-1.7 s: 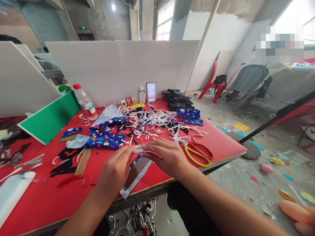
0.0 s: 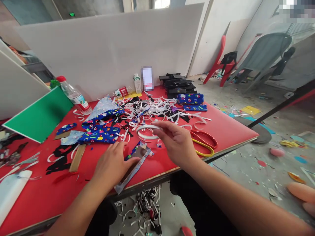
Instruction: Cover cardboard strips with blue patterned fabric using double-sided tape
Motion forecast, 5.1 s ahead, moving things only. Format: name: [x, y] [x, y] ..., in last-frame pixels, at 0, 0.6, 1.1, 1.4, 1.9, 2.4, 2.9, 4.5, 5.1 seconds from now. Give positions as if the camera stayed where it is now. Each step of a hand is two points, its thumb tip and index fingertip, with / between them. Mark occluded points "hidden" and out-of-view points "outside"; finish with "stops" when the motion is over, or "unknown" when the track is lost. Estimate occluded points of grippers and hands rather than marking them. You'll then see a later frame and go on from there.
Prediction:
cardboard strip with blue patterned fabric: [135, 164] [132, 159] [135, 142] [140, 151] [133, 158] [136, 162] [138, 163] [137, 152] [136, 155]
thin white double-sided tape roll: [148, 132] [156, 145] [154, 154] [151, 158] [143, 172] [151, 161] [152, 156] [168, 137] [154, 136]
left hand: [137, 155]/[129, 147] [138, 143]/[134, 140] [133, 144]/[126, 140] [140, 152]/[139, 148] [133, 145]/[137, 150] [134, 150]/[141, 155] [137, 153]/[151, 161] [116, 146]/[123, 151] [137, 155]/[141, 149]
right hand: [155, 129]/[150, 126] [154, 133]/[151, 137] [149, 147]/[149, 151] [139, 163]/[140, 164] [138, 155]/[140, 166] [140, 156]/[137, 141] [139, 156]/[133, 137] [154, 135]/[155, 129] [145, 147]/[141, 148]

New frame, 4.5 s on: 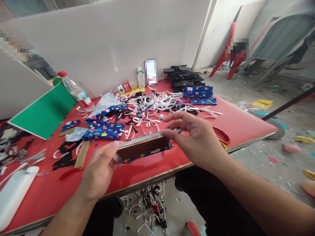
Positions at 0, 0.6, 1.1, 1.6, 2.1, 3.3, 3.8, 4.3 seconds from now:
cardboard strip with blue patterned fabric: [143, 148] [142, 152] [146, 146] [144, 147] [144, 154] [147, 167] [135, 163] [141, 159]
thin white double-sided tape roll: [176, 131] [162, 130] [158, 132] [154, 134] [163, 131] [168, 123] [164, 130] [164, 126]
left hand: [120, 142]/[128, 147] [143, 152]/[147, 145] [141, 143]/[145, 139] [149, 142]/[151, 142] [145, 133]/[146, 141] [145, 140]/[149, 150] [133, 138]/[133, 141] [134, 136]/[133, 142]
right hand: [161, 130]/[161, 124] [152, 143]/[148, 143] [152, 140]/[153, 142] [153, 141]/[152, 145] [152, 145]/[146, 143] [153, 147]/[149, 145] [169, 123]/[168, 98] [153, 128]/[155, 120]

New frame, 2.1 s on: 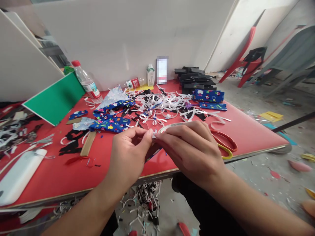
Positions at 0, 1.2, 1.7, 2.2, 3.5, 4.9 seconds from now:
cardboard strip with blue patterned fabric: [153, 149] [154, 162] [140, 157] [146, 154] [163, 169] [156, 173]
thin white double-sided tape roll: [173, 129] [179, 122] [174, 128] [171, 125] [164, 129] [164, 129]
left hand: [155, 129]/[155, 137] [155, 136]/[157, 147] [141, 133]/[139, 136] [142, 132]/[140, 137] [154, 143]/[154, 146] [152, 148]/[150, 157]
right hand: [161, 142]/[156, 139] [163, 143]/[159, 141] [180, 122]/[184, 97] [161, 126]/[163, 119] [155, 148]/[153, 149] [154, 153]/[153, 157]

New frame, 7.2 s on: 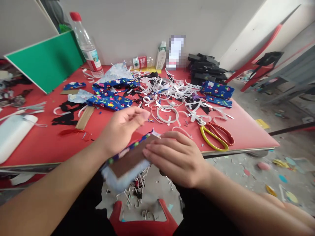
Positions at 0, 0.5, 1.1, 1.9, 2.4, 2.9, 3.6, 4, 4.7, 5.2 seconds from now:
cardboard strip with blue patterned fabric: [132, 159] [137, 148] [138, 139] [138, 137] [138, 137] [139, 136] [138, 135] [136, 134] [138, 132] [139, 132]
left hand: [150, 115]/[150, 122] [115, 154]/[130, 149] [114, 147]/[125, 145] [119, 136]/[120, 135] [139, 165]/[142, 147] [145, 161]/[150, 142] [153, 159]/[156, 139] [153, 162]/[154, 137] [132, 159]/[137, 134] [151, 141]/[149, 123]
right hand: [152, 156]/[145, 156] [153, 151]/[145, 149] [164, 145]/[154, 145] [156, 141]/[158, 146] [156, 140]/[158, 145] [160, 144]/[160, 134] [159, 136]/[162, 143] [161, 141]/[155, 133] [170, 132]/[172, 127] [160, 129]/[156, 130]

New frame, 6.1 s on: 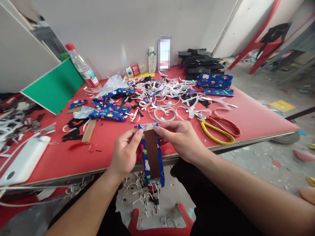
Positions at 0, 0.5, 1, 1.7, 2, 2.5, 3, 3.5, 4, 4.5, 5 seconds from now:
cardboard strip with blue patterned fabric: [152, 155] [143, 131] [152, 161] [148, 159] [156, 163] [146, 156] [148, 159] [152, 159] [154, 153] [147, 159] [134, 167]
left hand: [142, 130]/[145, 141] [123, 119]/[126, 130] [144, 133]/[148, 136] [141, 131]/[145, 132] [144, 135]/[144, 133] [142, 131]/[144, 136] [144, 134]/[147, 133] [144, 142]/[149, 135] [146, 135]/[143, 128] [143, 132]/[145, 139] [132, 135]/[134, 139]
right hand: [150, 130]/[152, 134] [145, 137]/[147, 140] [147, 139]/[148, 126] [147, 133]/[150, 134] [149, 132]/[153, 132] [152, 130]/[149, 134] [149, 134]/[152, 135] [150, 138]/[150, 119] [152, 136]/[153, 134] [150, 142]/[146, 126] [160, 119]/[158, 117]

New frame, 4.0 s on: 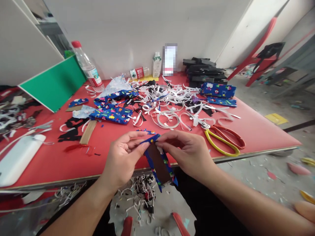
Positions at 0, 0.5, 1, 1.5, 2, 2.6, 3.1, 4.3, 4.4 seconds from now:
cardboard strip with blue patterned fabric: [158, 162] [152, 168] [137, 175] [144, 161] [139, 155] [138, 154] [138, 154] [131, 157] [134, 160]
thin white double-sided tape roll: [168, 120] [168, 120] [166, 120] [168, 120] [163, 129] [179, 117] hidden [149, 133] [150, 134]
left hand: [151, 141]/[148, 133] [148, 138]/[149, 145] [136, 141]/[137, 144] [145, 143]/[144, 138] [137, 136]/[135, 133] [137, 135]/[136, 131] [137, 134]/[136, 132] [139, 142]/[141, 143] [141, 142]/[142, 144]
right hand: [157, 143]/[158, 141] [154, 150]/[151, 132] [164, 124]/[162, 122] [173, 115]/[167, 111] [167, 125]/[162, 124] [181, 110]/[172, 107] unknown

